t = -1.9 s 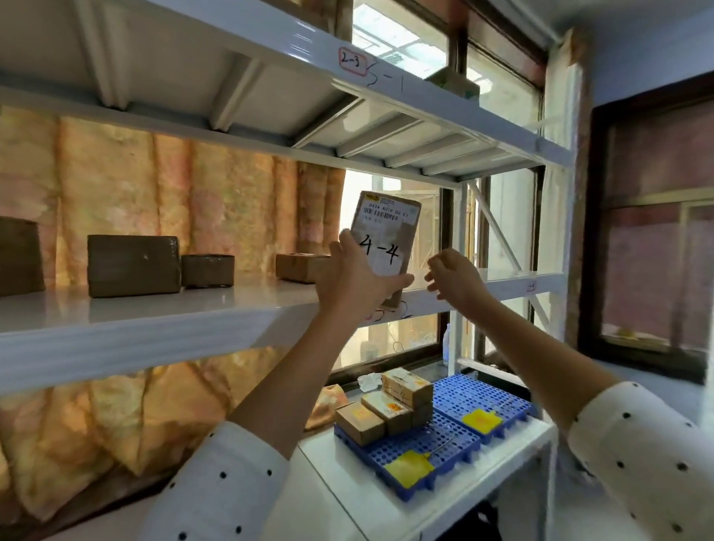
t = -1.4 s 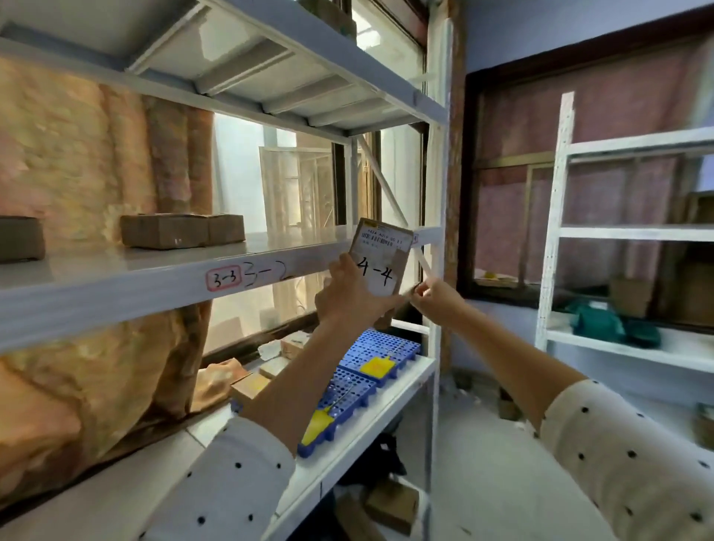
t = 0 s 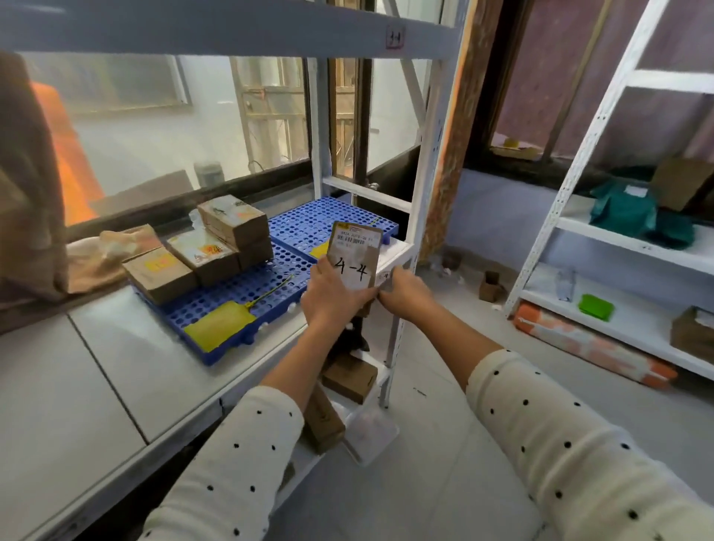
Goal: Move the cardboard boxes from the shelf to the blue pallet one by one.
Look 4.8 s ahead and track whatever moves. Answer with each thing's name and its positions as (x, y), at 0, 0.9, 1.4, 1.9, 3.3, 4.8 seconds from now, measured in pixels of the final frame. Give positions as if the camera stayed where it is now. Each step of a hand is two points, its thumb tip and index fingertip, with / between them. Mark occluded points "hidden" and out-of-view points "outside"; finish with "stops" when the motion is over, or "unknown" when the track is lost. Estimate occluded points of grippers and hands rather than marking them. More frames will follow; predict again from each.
small cardboard box marked 4-4: (353, 263) (192, 217) (189, 235) stops
left hand: (378, 285)/(326, 258) (230, 212)/(163, 213) (222, 221)/(158, 232) (214, 214)/(159, 228) (285, 166)/(237, 134) unknown
right hand: (374, 289)/(391, 274) (245, 206)/(242, 189) (230, 213)/(229, 207) (232, 211)/(229, 204) (326, 154)/(318, 108) outside

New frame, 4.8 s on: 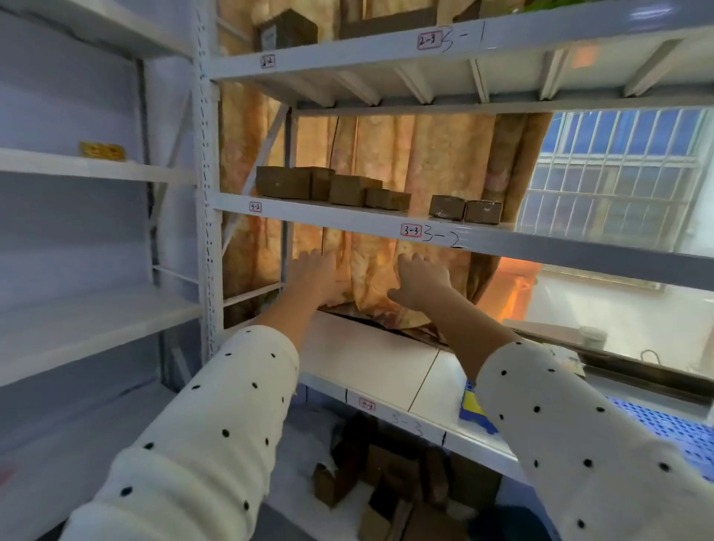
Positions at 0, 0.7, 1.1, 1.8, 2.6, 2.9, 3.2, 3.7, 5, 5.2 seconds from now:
small cardboard box marked 2-3: (387, 200) (387, 200) (387, 200) (391, 203) (406, 188) (400, 175) (408, 166) (493, 176) (534, 349) (518, 337)
left hand: (344, 274)/(331, 254) (294, 230)/(291, 215) (332, 190)/(326, 179) (390, 185)/(383, 185) (400, 187)/(387, 164) (399, 184)/(382, 165) (399, 181)/(387, 158) (470, 200)/(467, 167) (541, 370)/(518, 336) (527, 353)/(503, 324)
right hand: (388, 287)/(402, 261) (354, 226)/(369, 213) (388, 198)/(398, 189) (394, 190)/(405, 193) (399, 180)/(410, 189) (392, 173)/(403, 177) (409, 157)/(414, 170) (508, 173)/(506, 185) (576, 374)/(592, 380) (560, 344)/(575, 351)

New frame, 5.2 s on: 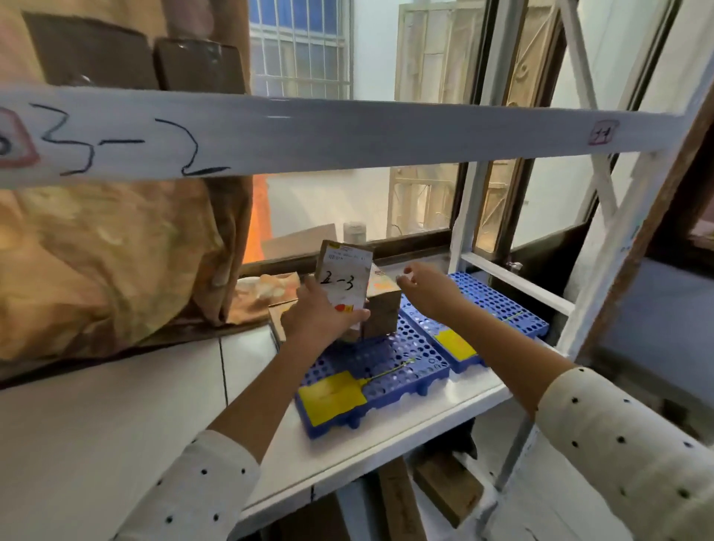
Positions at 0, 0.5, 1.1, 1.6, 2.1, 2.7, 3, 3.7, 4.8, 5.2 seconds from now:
small cardboard box marked 2-3: (343, 288) (285, 291) (291, 304) (289, 309) (293, 303) stops
left hand: (370, 308)/(313, 278) (313, 295)/(249, 280) (318, 298)/(259, 296) (302, 298)/(258, 301) (305, 283)/(272, 273) (340, 314)/(305, 287) (408, 285)/(355, 278) unknown
right hand: (397, 276)/(407, 273) (339, 275)/(346, 263) (332, 288)/(329, 270) (330, 285)/(326, 269) (343, 276)/(345, 258) (388, 297)/(394, 249) (450, 264)/(442, 198) (320, 156)/(354, 45) outside outside/(124, 2)

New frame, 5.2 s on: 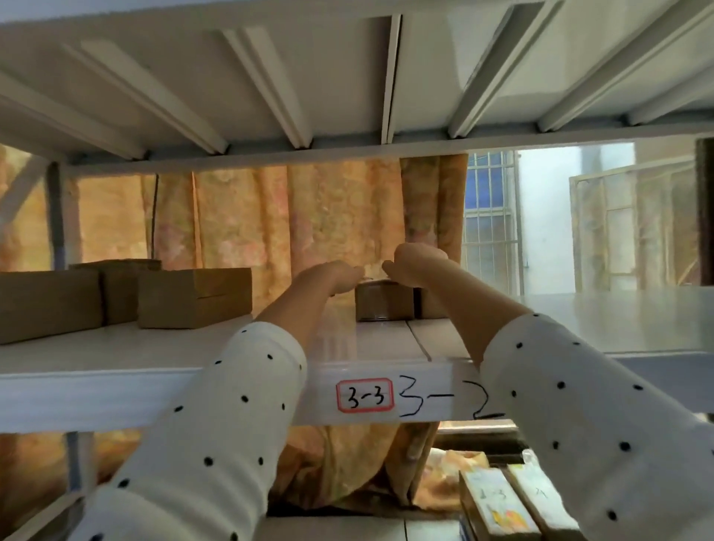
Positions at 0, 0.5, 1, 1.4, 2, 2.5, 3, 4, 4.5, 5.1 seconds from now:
small cardboard box marked 4-3: (384, 299) (363, 281) (354, 233) (362, 229) (533, 178) outside outside outside (681, 527) (676, 529)
left hand: (361, 267)/(341, 280) (372, 269)/(361, 283) (387, 252)/(328, 239) (390, 263)/(334, 232) (575, 234)/(477, 174) outside outside outside outside/(648, 530) (711, 515)/(629, 514)
right hand: (386, 260)/(399, 260) (379, 270)/(384, 257) (388, 261)/(381, 230) (402, 257)/(391, 239) (603, 206)/(604, 181) outside outside outside outside outside

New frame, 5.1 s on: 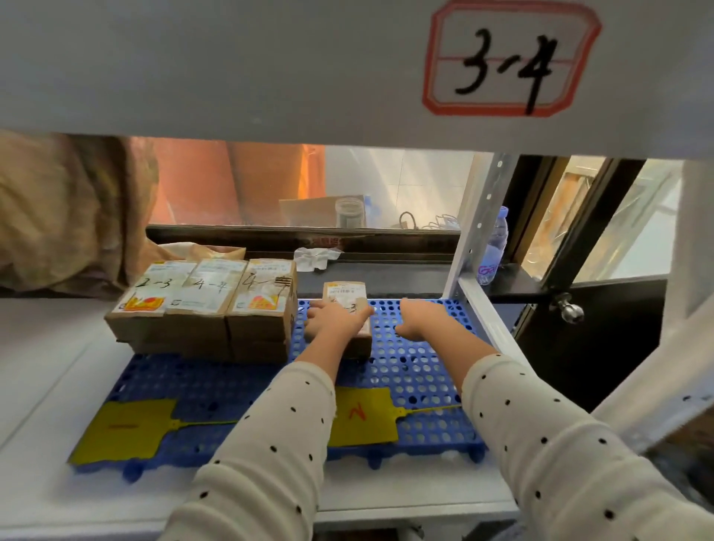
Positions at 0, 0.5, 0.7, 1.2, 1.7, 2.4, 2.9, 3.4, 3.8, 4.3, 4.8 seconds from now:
left hand: (370, 305)/(311, 303) (310, 225)/(292, 215) (290, 227)/(268, 209) (170, 371)/(154, 292) unknown
right hand: (398, 321)/(404, 306) (388, 230)/(398, 208) (389, 217)/(401, 189) (457, 347)/(489, 247) unknown

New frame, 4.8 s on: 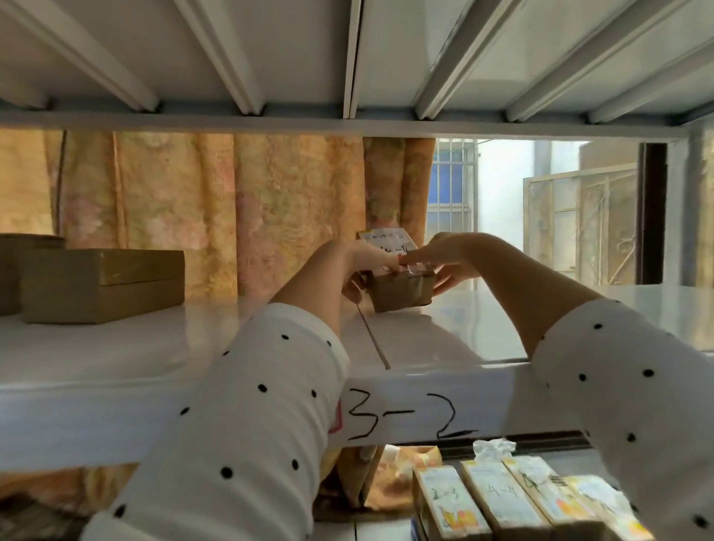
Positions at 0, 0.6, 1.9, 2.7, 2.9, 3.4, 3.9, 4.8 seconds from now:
small cardboard box marked 4-4 with orange print: (395, 271) (472, 222) outside outside (707, 483) (692, 519) (673, 513) (713, 536)
left hand: (403, 269)/(382, 273) (531, 254)/(440, 221) outside outside/(692, 464) outside/(661, 471) outside/(660, 497) (693, 507)/(646, 495) outside/(680, 515)
right hand: (400, 267)/(413, 271) (508, 228)/(510, 238) outside outside outside outside/(706, 519) outside/(689, 510) outside

